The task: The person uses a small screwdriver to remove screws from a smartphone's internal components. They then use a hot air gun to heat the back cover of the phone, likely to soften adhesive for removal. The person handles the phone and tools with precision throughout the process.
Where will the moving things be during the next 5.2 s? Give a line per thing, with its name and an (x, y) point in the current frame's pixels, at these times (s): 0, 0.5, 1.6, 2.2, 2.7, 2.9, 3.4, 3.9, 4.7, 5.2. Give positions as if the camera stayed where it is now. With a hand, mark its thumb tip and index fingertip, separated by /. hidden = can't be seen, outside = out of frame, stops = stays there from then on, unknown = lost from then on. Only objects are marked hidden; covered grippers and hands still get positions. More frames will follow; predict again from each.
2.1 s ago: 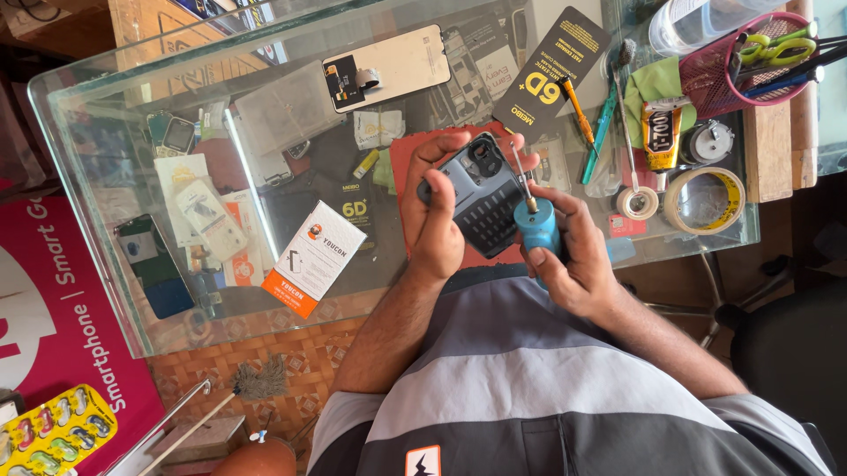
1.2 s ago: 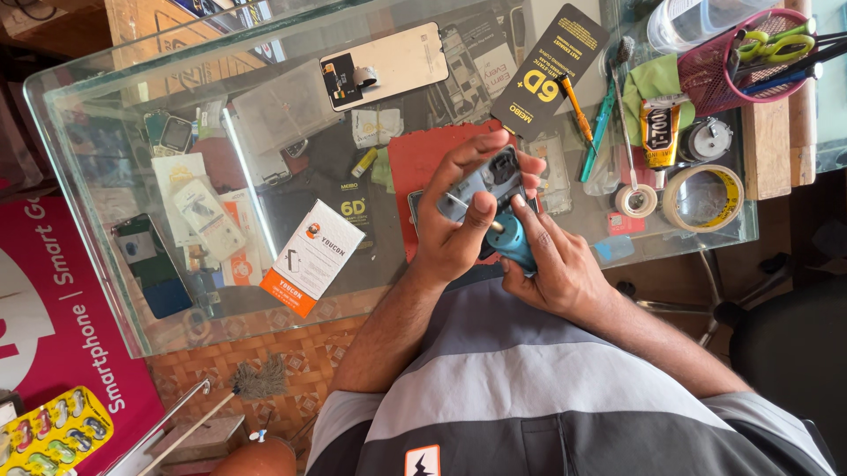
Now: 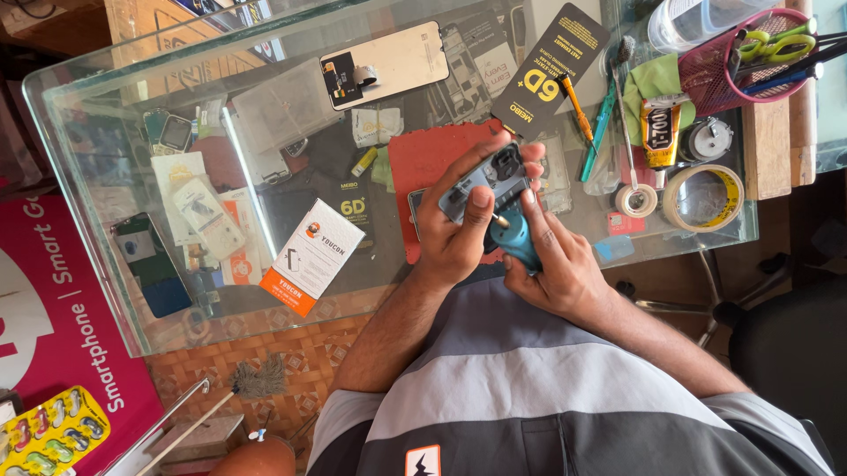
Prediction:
dark gray phone back cover: (486, 190) (487, 189) (465, 181) stops
blue rotary tool with metal shaft: (515, 238) (516, 237) (493, 225) (487, 226) (492, 224) stops
left hand: (486, 192)/(499, 142) (481, 193)/(503, 133) (450, 174)/(467, 130) (440, 172)/(462, 132) (453, 178)/(469, 136) stops
right hand: (512, 255)/(531, 191) (513, 254)/(533, 188) (492, 249)/(508, 185) (490, 251)/(499, 187) (492, 249)/(505, 185) (491, 247)/(507, 182) (496, 241)/(512, 180) (495, 248)/(508, 185) stops

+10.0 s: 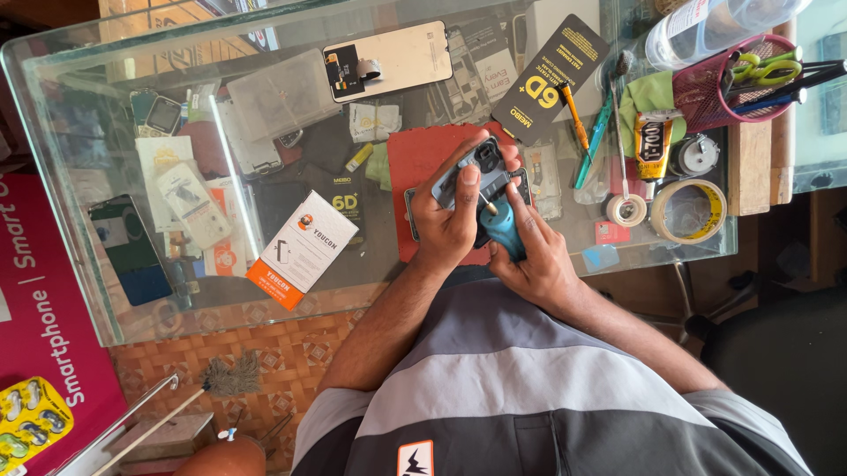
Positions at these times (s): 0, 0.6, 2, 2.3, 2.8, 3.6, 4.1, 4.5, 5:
dark gray phone back cover: (478, 180) (483, 180) (595, 179) (585, 199) (630, 216) (596, 203) (538, 236) (529, 242) (512, 246)
blue rotary tool with metal shaft: (500, 223) (504, 224) (573, 238) (589, 244) (625, 260) (623, 268) (596, 243) (580, 236) (560, 226)
left hand: (472, 169)/(484, 134) (477, 170)/(490, 135) (600, 169)/(613, 134) (604, 171)/(614, 156) (661, 167)/(668, 172) (608, 128)/(618, 142) (555, 139)/(570, 139) (507, 175)/(512, 164) (448, 113)/(429, 122)
right hand: (497, 246)/(514, 184) (500, 246)/(519, 185) (555, 251)/(611, 202) (569, 260)/(632, 208) (598, 274)/(675, 228) (588, 267)/(622, 245) (546, 257)/(574, 225) (535, 261)/(553, 226) (525, 260)/(530, 220)

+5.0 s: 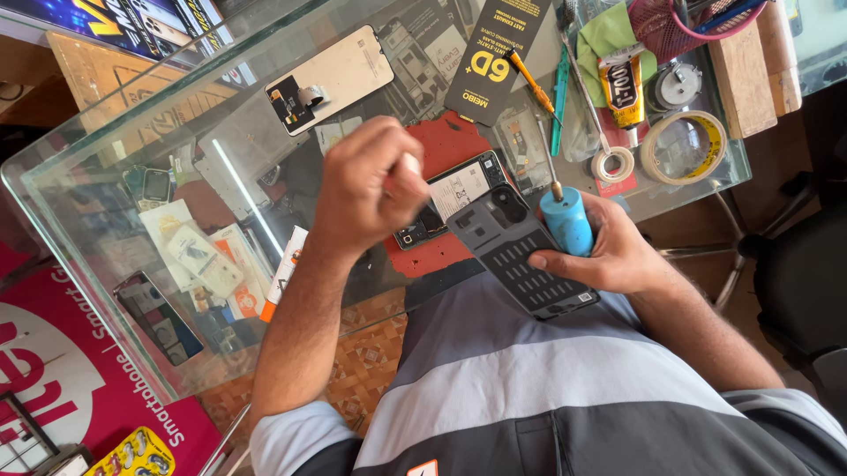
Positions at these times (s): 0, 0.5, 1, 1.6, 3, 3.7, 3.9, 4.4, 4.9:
dark gray phone back cover: (521, 253) (509, 225) (479, 228) (482, 231) (491, 216) (490, 199) (492, 196) (498, 188) (480, 163)
blue rotary tool with metal shaft: (566, 221) (568, 209) (566, 217) (572, 217) (552, 230) (534, 233) (529, 231) (526, 230) (581, 212)
left hand: (412, 152)/(397, 165) (486, 185)/(485, 141) (475, 187)/(480, 163) (478, 193)/(482, 173) (485, 189)/(472, 180) (481, 193)/(465, 185) (482, 194)/(463, 185) (466, 186)/(455, 162) (380, 165)/(395, 123)
right hand: (538, 264)/(535, 221) (528, 246)/(532, 201) (568, 242)/(570, 172) (570, 236)/(580, 168) (545, 247)/(567, 184) (523, 246)/(554, 183) (522, 246)/(551, 184) (523, 249)/(546, 181) (570, 222)/(568, 167)

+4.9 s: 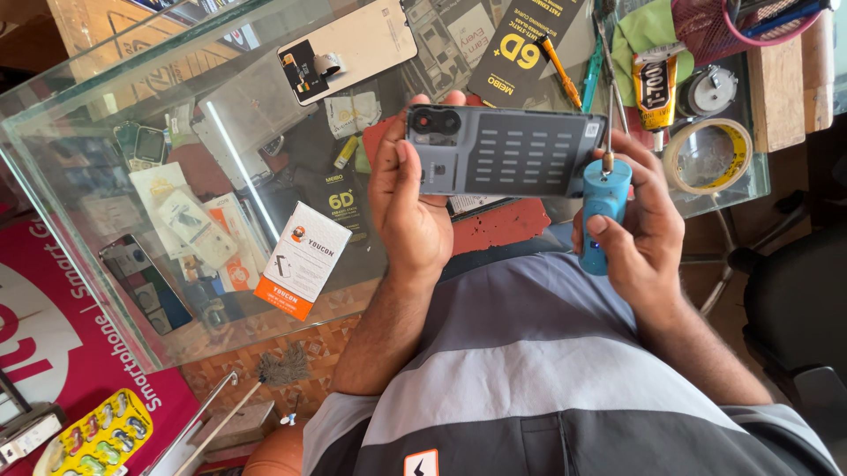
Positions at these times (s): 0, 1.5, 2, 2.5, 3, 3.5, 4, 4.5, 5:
dark gray phone back cover: (506, 151) (479, 164) (492, 167) (494, 173) (479, 191) (474, 208) (475, 200) (477, 189) (485, 180)
blue rotary tool with metal shaft: (603, 212) (526, 222) (522, 213) (530, 211) (535, 211) (539, 210) (537, 210) (529, 216) (525, 217)
left hand: (402, 144)/(420, 100) (445, 139)/(443, 91) (465, 165)/(457, 97) (470, 174)/(465, 120) (453, 175)/(451, 129) (456, 178)/(454, 133) (453, 171)/(454, 136) (448, 171)/(438, 139) (466, 177)/(432, 135)
right hand: (592, 220)/(595, 163) (526, 245)/(538, 170) (524, 232)/(536, 166) (526, 226)/(545, 165) (533, 224)/(549, 163) (537, 228)/(546, 159) (534, 225)/(547, 157) (527, 234)/(543, 163) (523, 232)/(542, 169)

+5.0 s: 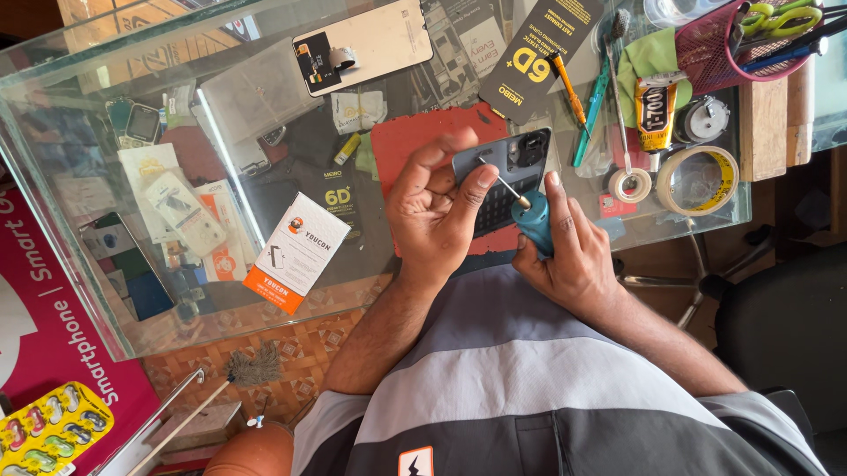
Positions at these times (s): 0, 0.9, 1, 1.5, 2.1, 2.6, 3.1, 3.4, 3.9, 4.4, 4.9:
left hand: (485, 175)/(455, 131) (493, 180)/(487, 148) (493, 180)/(484, 148) (489, 180)/(476, 152) (486, 182)/(478, 153) (454, 173)/(469, 146) (479, 184)/(475, 142) (491, 184)/(481, 144) stops

